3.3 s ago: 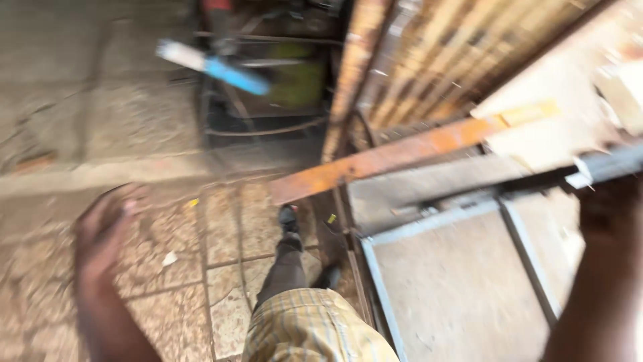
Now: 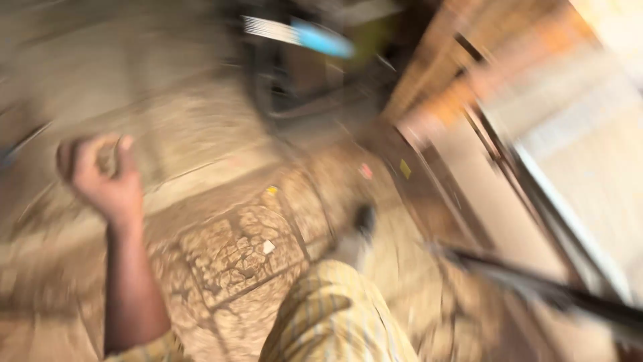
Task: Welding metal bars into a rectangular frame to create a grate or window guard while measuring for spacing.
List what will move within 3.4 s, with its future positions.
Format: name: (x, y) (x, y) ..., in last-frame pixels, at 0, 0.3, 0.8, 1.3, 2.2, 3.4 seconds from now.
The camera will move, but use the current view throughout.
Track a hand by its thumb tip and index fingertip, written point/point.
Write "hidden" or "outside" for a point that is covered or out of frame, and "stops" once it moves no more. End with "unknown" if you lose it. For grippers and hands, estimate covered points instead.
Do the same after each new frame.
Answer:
welded steel grate: (543, 290) outside outside outside outside outside
left hand: (128, 150)/(118, 153) (251, 194)/(253, 172) (280, 216)/(277, 199) (336, 221)/(336, 207) (412, 287)/(409, 271) outside

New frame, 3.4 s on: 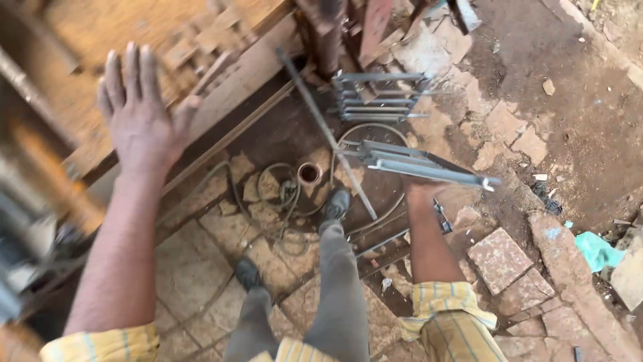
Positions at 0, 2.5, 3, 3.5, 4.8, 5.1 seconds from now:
welded steel grate: (420, 167) (376, 115) stops
left hand: (202, 97)/(149, 46) (203, 190)/(145, 120) outside outside outside outside
right hand: (453, 169)/(435, 149) (361, 239)/(370, 229) unknown

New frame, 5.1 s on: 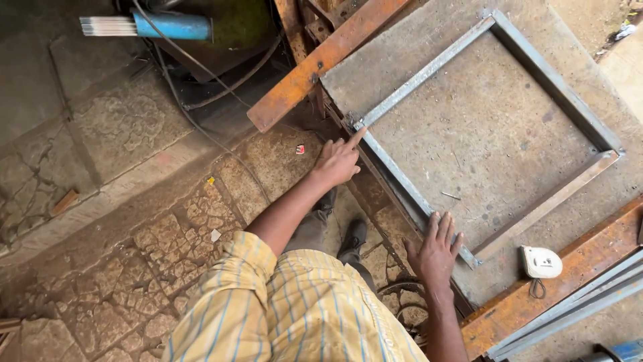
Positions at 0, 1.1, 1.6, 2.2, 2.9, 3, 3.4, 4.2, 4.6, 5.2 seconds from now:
metal try square: outside outside outside outside outside outside outside outside (639, 242) (372, 134)
left hand: (358, 172)/(349, 161) (345, 156)/(348, 144) (376, 157)/(388, 121) (403, 112)/(408, 78) (418, 92)/(418, 69) (420, 86)/(418, 68) (382, 61)/(376, 64) (218, 137)/(213, 136) (180, 203)/(163, 200) (220, 158)/(212, 156)
right hand: (407, 240)/(439, 213) (404, 232)/(440, 217) (401, 229)/(436, 217) (403, 229)/(435, 219) (410, 223)/(438, 214) (415, 221)/(441, 213) (499, 289)/(511, 285) (622, 235)/outside outside (360, 151)/(374, 133)

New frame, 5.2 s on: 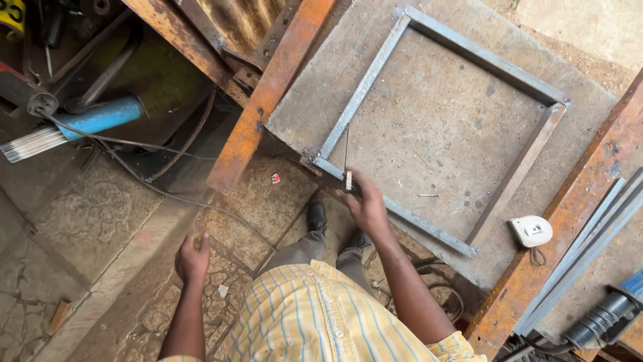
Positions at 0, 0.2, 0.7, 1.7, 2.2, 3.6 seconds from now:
metal try square: (348, 171) (374, 132) (372, 181) (325, 148) (313, 126) (320, 128)
left hand: (207, 234)/(199, 234) (198, 261)/(186, 263) (186, 262)/(181, 271) (318, 162)/(317, 142) (288, 125)/(284, 113) (285, 174)/(278, 170)
right hand: (343, 190)/(349, 167) (368, 140)/(372, 125) (381, 195)/(380, 183) (348, 236)/(368, 190) (545, 319)/(558, 312) unknown

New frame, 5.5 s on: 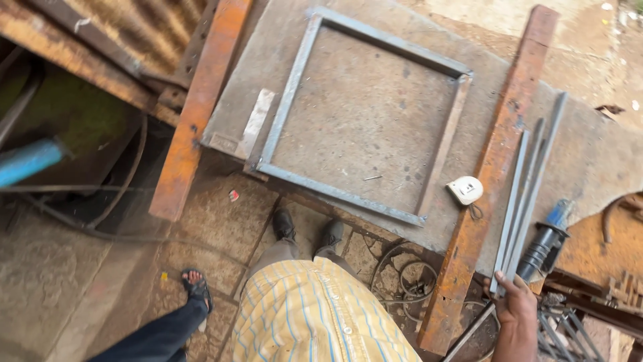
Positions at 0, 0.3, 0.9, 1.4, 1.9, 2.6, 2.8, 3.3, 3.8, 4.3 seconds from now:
thin steel bar: (510, 206) (501, 197) (480, 176) (384, 90) (322, 76) (316, 88) (315, 89) (319, 92) (309, 85) (309, 85)
thin steel bar: hidden hidden hidden (485, 187) (484, 185) (444, 178) (416, 163) (337, 117) (336, 112) (330, 109)
long thin steel bar: (535, 186) (526, 176) (515, 168) (502, 177) (487, 174) (442, 155) (401, 108) (318, 94) (319, 87) (332, 82)
left hand: (82, 236)/(56, 228) (327, 176)/(317, 149) (465, 196)/(461, 199) (359, 150)/(349, 146) (309, 141)/(299, 134) (286, 187)/(297, 162) (284, 186)/(296, 164) (282, 177)/(299, 162) (324, 153)/(318, 140) (324, 145)/(319, 149)
right hand: (498, 273)/(501, 267) (475, 238)/(468, 233) (431, 215)/(423, 209) (436, 217)/(427, 215) (450, 206)/(441, 203) (403, 213)/(408, 207) (373, 200)/(380, 192) (316, 174)/(320, 166) (319, 168)/(316, 164) (330, 173)/(329, 169)

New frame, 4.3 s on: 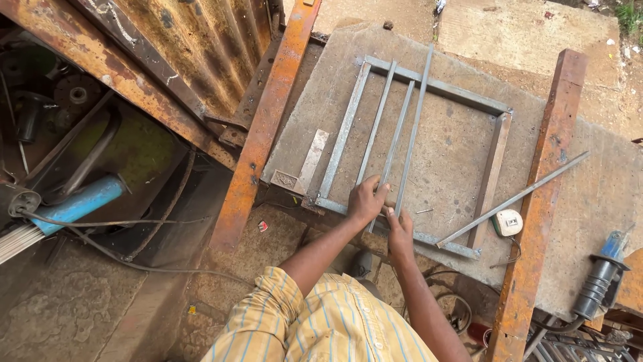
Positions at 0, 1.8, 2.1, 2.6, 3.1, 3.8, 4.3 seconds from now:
thin steel bar: (393, 151) hidden hidden (378, 134) hidden hidden (392, 134)
long thin steel bar: (415, 131) hidden hidden hidden hidden (395, 114) (375, 106)
left hand: (388, 184)/(379, 188) (367, 170)/(359, 172) (365, 165)/(358, 168) (369, 183)/(368, 183) (375, 157)/(375, 165) (372, 199)/(365, 191) (373, 199)/(363, 184)
right hand: (391, 211)/(386, 206) (355, 167)/(359, 171) (358, 176)/(360, 175) (361, 179)/(362, 184) (375, 183)/(384, 178) (369, 204)/(378, 187) (363, 195)/(365, 177)

